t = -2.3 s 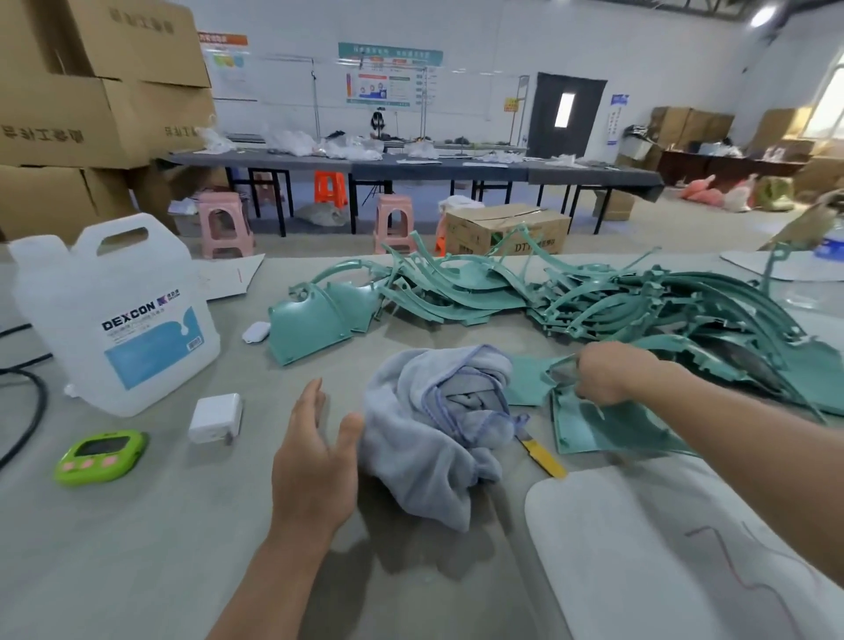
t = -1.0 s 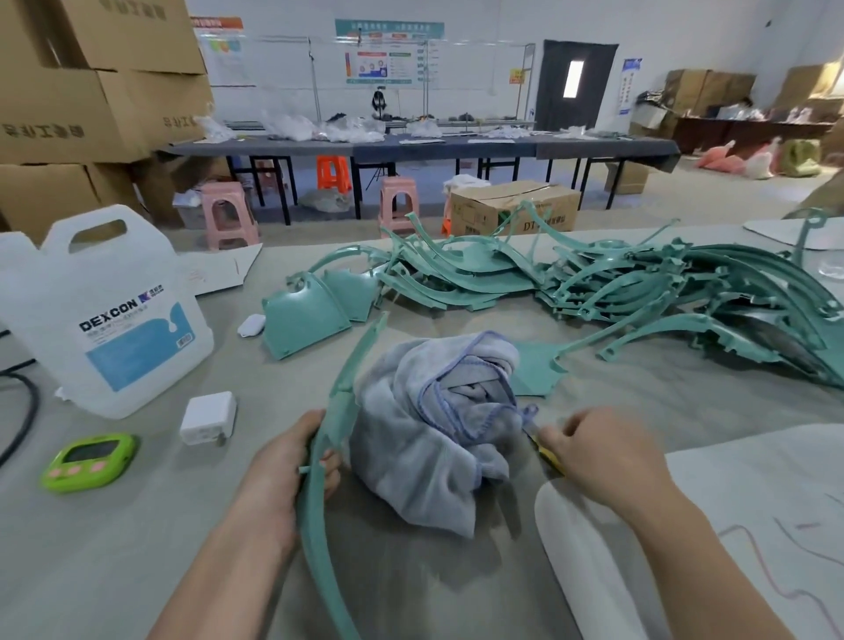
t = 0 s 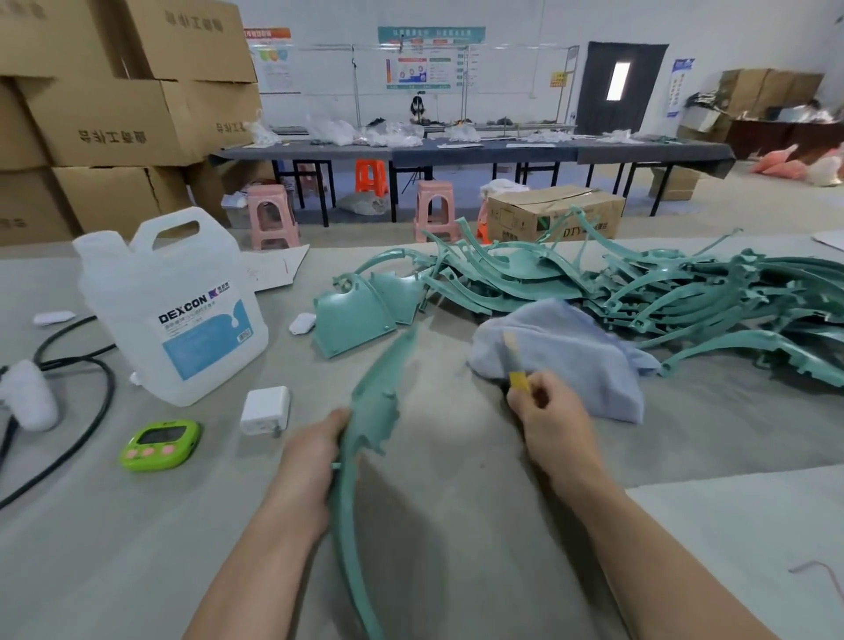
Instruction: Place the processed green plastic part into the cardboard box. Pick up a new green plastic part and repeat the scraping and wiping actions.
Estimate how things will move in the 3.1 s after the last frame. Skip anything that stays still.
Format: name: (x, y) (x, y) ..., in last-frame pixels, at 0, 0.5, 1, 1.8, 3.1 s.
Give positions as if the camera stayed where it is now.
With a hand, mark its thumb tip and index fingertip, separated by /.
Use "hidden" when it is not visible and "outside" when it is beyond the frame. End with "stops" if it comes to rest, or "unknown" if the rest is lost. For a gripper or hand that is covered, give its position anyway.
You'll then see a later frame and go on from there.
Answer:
green plastic part: (369, 416) (407, 417) (397, 415) stops
yellow-handled knife blade: (516, 372) (483, 373) (462, 396) (469, 398) (504, 358)
left hand: (355, 408)/(364, 431) (377, 410)/(388, 445) (365, 410)/(377, 444) (369, 411)/(379, 446) (374, 415)/(385, 446)
right hand: (511, 391)/(520, 407) (484, 392)/(479, 413) (471, 417)/(474, 430) (477, 420)/(468, 426) (503, 372)/(512, 401)

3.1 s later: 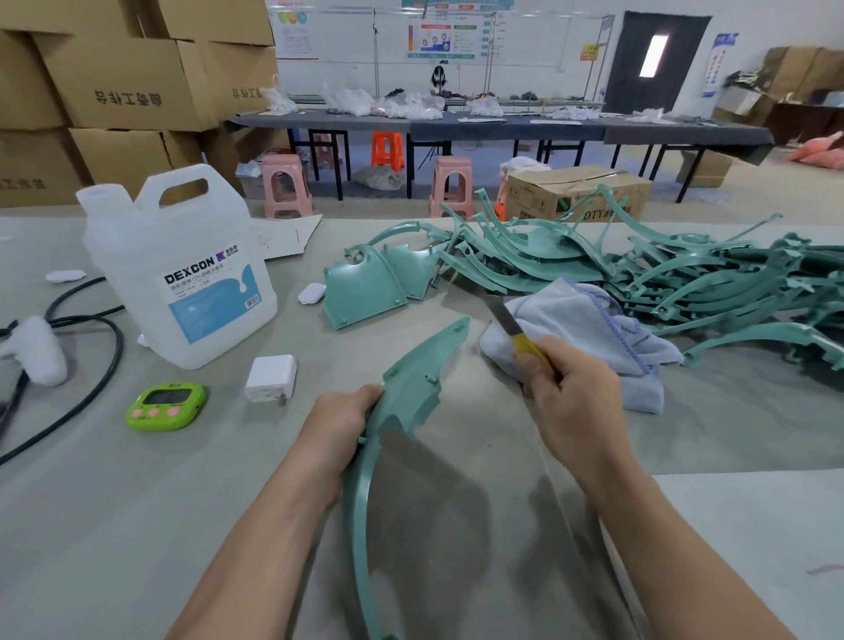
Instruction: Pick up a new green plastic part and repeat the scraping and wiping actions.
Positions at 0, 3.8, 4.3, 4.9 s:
green plastic part: (406, 391) (419, 428) (397, 387) (381, 369)
yellow-handled knife blade: (518, 338) (529, 350) (515, 376) (471, 382)
left hand: (381, 388)/(390, 420) (408, 438)/(422, 457) (389, 412)/(400, 422) (363, 373)/(361, 361)
right hand: (517, 351)/(525, 381) (535, 375)/(541, 405) (517, 398)/(521, 416) (463, 406)/(462, 433)

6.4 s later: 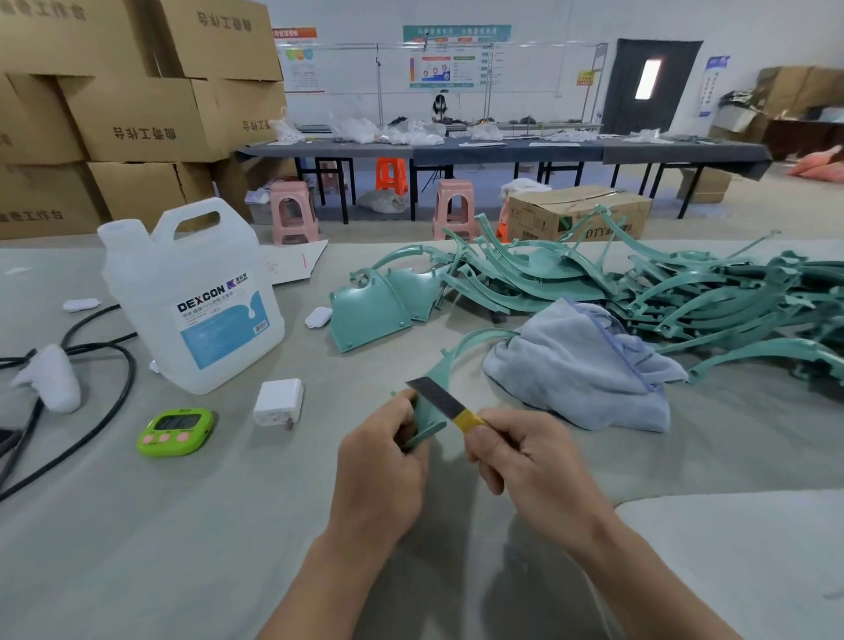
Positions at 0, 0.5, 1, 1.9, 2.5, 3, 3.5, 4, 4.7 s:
green plastic part: (431, 400) (425, 401) (411, 383) (425, 461) (408, 456) (392, 450) (402, 465) (396, 447) (396, 441)
yellow-handled knife blade: (455, 410) (486, 377) (564, 372) (578, 338) (456, 416) (479, 431) (487, 435) (489, 435) (482, 434)
left hand: (415, 444)/(422, 434) (393, 449)/(419, 395) (367, 440)/(397, 415) (402, 442)/(414, 423) (386, 441)/(393, 434) (370, 433)/(380, 417) (381, 446)/(394, 424) (376, 429)/(384, 414) (377, 431)/(387, 425)
right hand: (470, 430)/(479, 464) (494, 394)/(496, 420) (569, 374)/(556, 401) (596, 359)/(588, 391) (484, 431)/(487, 445) (494, 444)/(484, 453) (502, 445)/(489, 453) (501, 450)/(488, 456) (491, 455)/(476, 457)

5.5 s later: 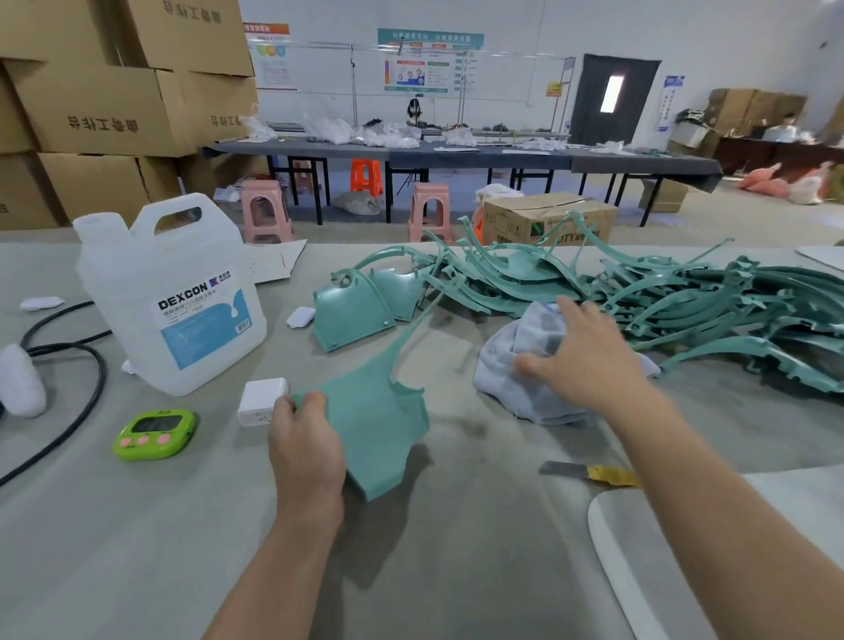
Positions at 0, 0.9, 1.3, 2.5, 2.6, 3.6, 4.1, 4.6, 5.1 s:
green plastic part: (373, 422) (381, 472) (393, 422) (448, 430) (447, 432) (403, 461) (451, 439) (406, 397) (450, 427)
light blue cloth: (541, 366) (452, 406) (461, 390) (584, 391) (567, 392) (532, 412) (535, 398) (549, 406) (556, 404)
left hand: (318, 397)/(321, 413) (323, 380)/(326, 420) (345, 371)/(355, 413) (418, 421)/(372, 375) (432, 444)/(392, 388) (405, 441)/(421, 419) (385, 461)/(415, 406) (359, 451)/(367, 389) (398, 402)/(391, 450)
right hand: (514, 356)/(552, 308) (371, 385)/(379, 398) (433, 311)/(445, 330) (614, 357)/(609, 366) (595, 355)/(588, 367) (424, 450)/(431, 438) (503, 342)/(503, 348) (520, 321)/(529, 298) (480, 421)/(463, 423)

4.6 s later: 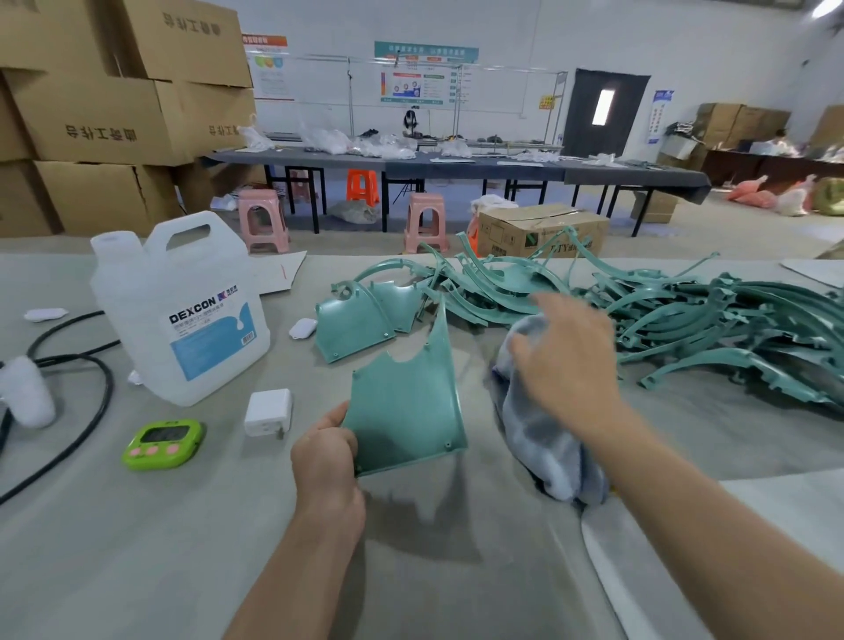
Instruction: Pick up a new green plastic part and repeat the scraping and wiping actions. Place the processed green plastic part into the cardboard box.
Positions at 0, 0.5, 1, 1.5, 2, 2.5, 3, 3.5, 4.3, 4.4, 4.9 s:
green plastic part: (407, 406) (450, 436) outside hidden hidden hidden hidden hidden hidden hidden hidden
green plastic part: (584, 362) (584, 362) (584, 362) (584, 362) (584, 362) (584, 362) (584, 362) (584, 362) (564, 368) (562, 369) (521, 335)
light blue cloth: (543, 416) (550, 414) (550, 414) (550, 414) (550, 414) (550, 414) (550, 414) (521, 406) (412, 403) (413, 404) (422, 400)
left hand: (363, 459)/(369, 399) (400, 412)/(393, 458) outside unknown
right hand: (515, 335)/(524, 312) (478, 430)/(462, 432) outside unknown

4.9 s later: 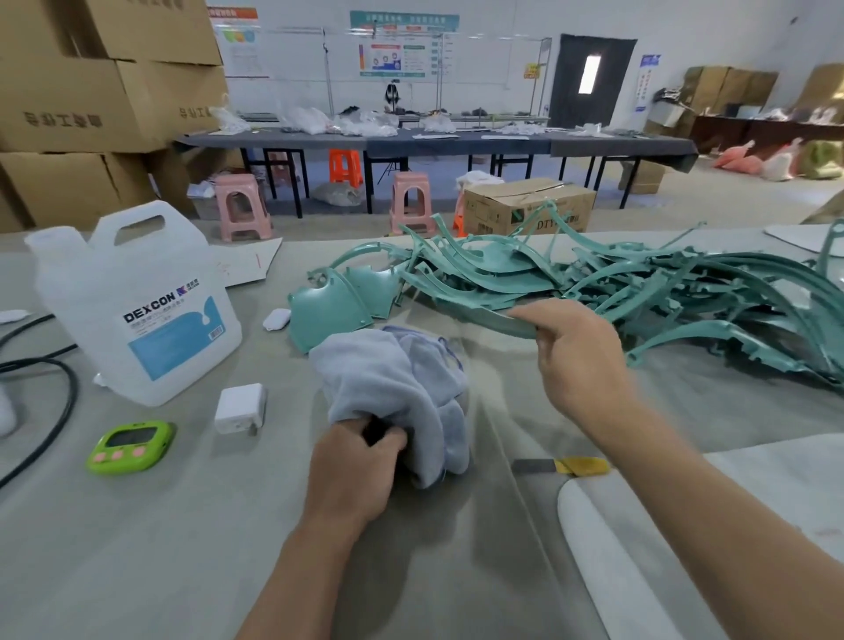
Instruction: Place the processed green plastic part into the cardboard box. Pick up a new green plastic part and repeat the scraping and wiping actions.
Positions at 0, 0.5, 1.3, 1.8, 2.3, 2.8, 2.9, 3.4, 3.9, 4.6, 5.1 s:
green plastic part: (494, 318) (431, 342) (378, 409) (435, 425) (428, 411) (428, 411) (423, 409) (427, 410) (427, 411) (424, 411) (408, 407)
light blue cloth: (396, 389) (339, 372) (379, 372) stops
yellow-handled knife blade: (561, 466) (561, 466) (559, 464) (545, 361) (517, 370) (516, 380) (517, 383) (517, 372) (528, 378) (513, 385) (481, 428)
left hand: (394, 425)/(393, 433) (421, 426)/(425, 389) (371, 399)/(382, 413) (393, 417)/(396, 452) (381, 412)/(386, 447) (383, 412)/(387, 448) (381, 413)/(383, 448) (386, 411)/(399, 444) (386, 413)/(398, 449) (386, 414)/(396, 450) (374, 413)/(387, 442)
right hand: (545, 329)/(507, 310) (494, 318)/(455, 294) (603, 467)/(590, 469) (546, 399)/(548, 392) (521, 397)/(521, 395) (526, 410)/(527, 410) (527, 413)/(530, 414) (520, 403)/(524, 400) (535, 407)/(538, 402) (522, 409)/(528, 417) (490, 438)/(500, 444)

